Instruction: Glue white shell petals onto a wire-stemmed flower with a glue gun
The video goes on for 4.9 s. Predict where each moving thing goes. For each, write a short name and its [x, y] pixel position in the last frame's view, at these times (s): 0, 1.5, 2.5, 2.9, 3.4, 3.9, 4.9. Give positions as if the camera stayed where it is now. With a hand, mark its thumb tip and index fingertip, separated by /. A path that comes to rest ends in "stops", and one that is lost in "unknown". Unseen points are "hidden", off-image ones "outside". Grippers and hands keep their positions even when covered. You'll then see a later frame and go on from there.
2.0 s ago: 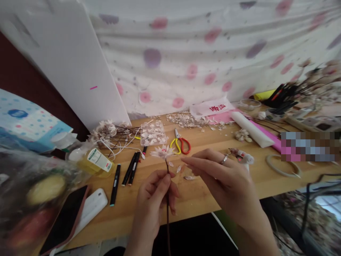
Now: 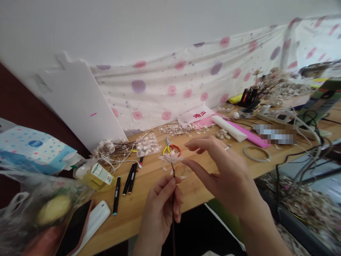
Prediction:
white shell flower on a wire stem: [172, 160] [181, 166] [185, 166] [185, 167] [184, 167] [188, 169] [168, 158]
left hand: [179, 179]/[180, 181] [182, 191]/[189, 193] [188, 194]/[194, 196] [188, 193]/[194, 197] [186, 194]/[194, 197] [188, 198]/[197, 201] [174, 172]/[177, 176]
right hand: [186, 159]/[186, 151] [191, 167]/[192, 173] [197, 172]/[198, 179] [197, 171]/[197, 179] [196, 172]/[196, 180] [200, 173]/[199, 182] [210, 171]/[205, 165]

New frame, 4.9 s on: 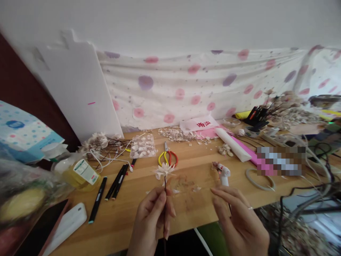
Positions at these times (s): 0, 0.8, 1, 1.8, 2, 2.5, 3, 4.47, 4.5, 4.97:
white shell flower on a wire stem: [165, 171] [173, 172] [174, 173] [142, 179] [138, 181] [137, 178] [135, 179] [155, 186] [153, 186] [143, 178]
left hand: [169, 193]/[171, 195] [173, 188]/[179, 196] [174, 188]/[179, 197] [164, 187]/[165, 189] [165, 186]/[164, 191] [160, 185]/[159, 196] [160, 184]/[158, 194] [169, 190]/[178, 185] [168, 189]/[176, 184] [161, 190]/[168, 192]
right hand: [212, 198]/[208, 189] [175, 178]/[173, 185] [175, 181]/[173, 186] [167, 187]/[170, 189] [164, 188]/[167, 190] [162, 191]/[165, 195] [167, 193]/[170, 196] [179, 190]/[179, 196] [182, 189]/[181, 196] [221, 192]/[224, 215]

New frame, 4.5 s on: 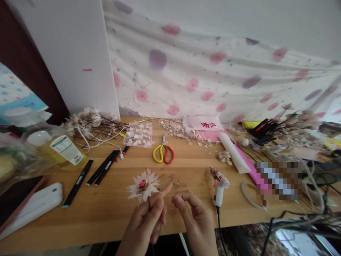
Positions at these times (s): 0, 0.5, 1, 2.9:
white shell flower on a wire stem: [144, 186] [134, 180] [172, 245] [166, 162]
left hand: [162, 197]/[170, 188] [155, 201]/[161, 202] outside/[186, 248] [172, 192]/[176, 192]
right hand: [177, 197]/[174, 204] [229, 220]/[223, 241] outside unknown

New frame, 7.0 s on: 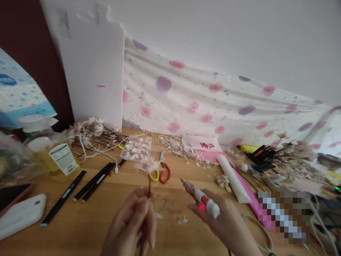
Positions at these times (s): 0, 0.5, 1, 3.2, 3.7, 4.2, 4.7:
white shell flower on a wire stem: [148, 166] [117, 159] [115, 159] hidden [211, 204] [212, 205] [202, 200]
white glue gun with red pattern: [203, 199] [206, 189] stops
white shell petal: [182, 221] [182, 221] [182, 221] [220, 211] [221, 213] [222, 213] hidden
left hand: [148, 198]/[155, 201] [120, 184]/[122, 183] [119, 183]/[120, 183] unknown
right hand: [189, 204]/[199, 210] [204, 191]/[206, 194] [202, 232]/[200, 229] [227, 224]/[230, 229] [226, 220]/[229, 223] [229, 219]/[235, 222] [232, 217]/[239, 222]

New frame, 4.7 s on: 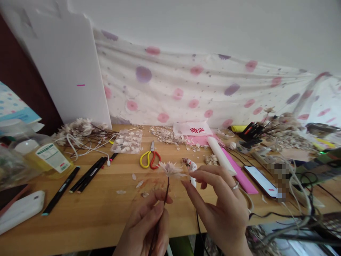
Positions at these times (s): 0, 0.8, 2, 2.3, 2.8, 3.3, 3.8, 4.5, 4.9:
white shell flower on a wire stem: [170, 170] [174, 173] [174, 173] [173, 173] [172, 175] [156, 165] [137, 166] [128, 175] [128, 184]
left hand: [162, 200]/[169, 202] [165, 208]/[175, 205] [165, 208]/[177, 206] [165, 210]/[178, 207] [163, 213]/[175, 212] [150, 199]/[159, 200] [130, 186]/[140, 189] [122, 200]/[134, 200] [121, 202]/[120, 226]
right hand: [190, 178]/[191, 179] [174, 180]/[168, 210] [176, 177]/[176, 211] [173, 179]/[172, 209] [171, 185]/[168, 214] [166, 200]/[167, 201] [171, 187]/[169, 196] [129, 201]/[138, 211] [120, 211]/[132, 220]

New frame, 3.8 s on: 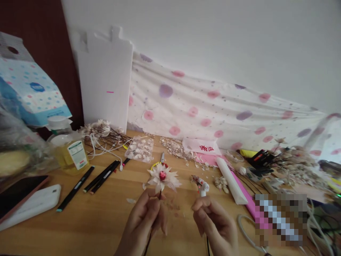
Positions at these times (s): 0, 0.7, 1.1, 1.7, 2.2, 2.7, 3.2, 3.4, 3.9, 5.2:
white shell flower on a wire stem: [163, 178] [155, 185] [154, 194] [151, 189] [145, 189] [152, 191] [149, 195] [149, 191] [145, 189] [140, 207]
left hand: [158, 198]/[163, 202] [154, 210]/[161, 213] [151, 213]/[147, 238] [147, 210]/[153, 226] [150, 214]/[151, 225] [153, 207]/[155, 224] [159, 220]/[157, 244] [159, 215]/[157, 242] [159, 215]/[151, 237] [131, 213]/[126, 243]
right hand: [199, 206]/[192, 215] [157, 213]/[161, 225] [150, 221]/[156, 234] [150, 219]/[153, 229] [155, 224]/[157, 233] [169, 221]/[167, 238] [160, 225]/[159, 245] [159, 223]/[159, 246] [157, 221]/[158, 239] [195, 182]/[196, 189]

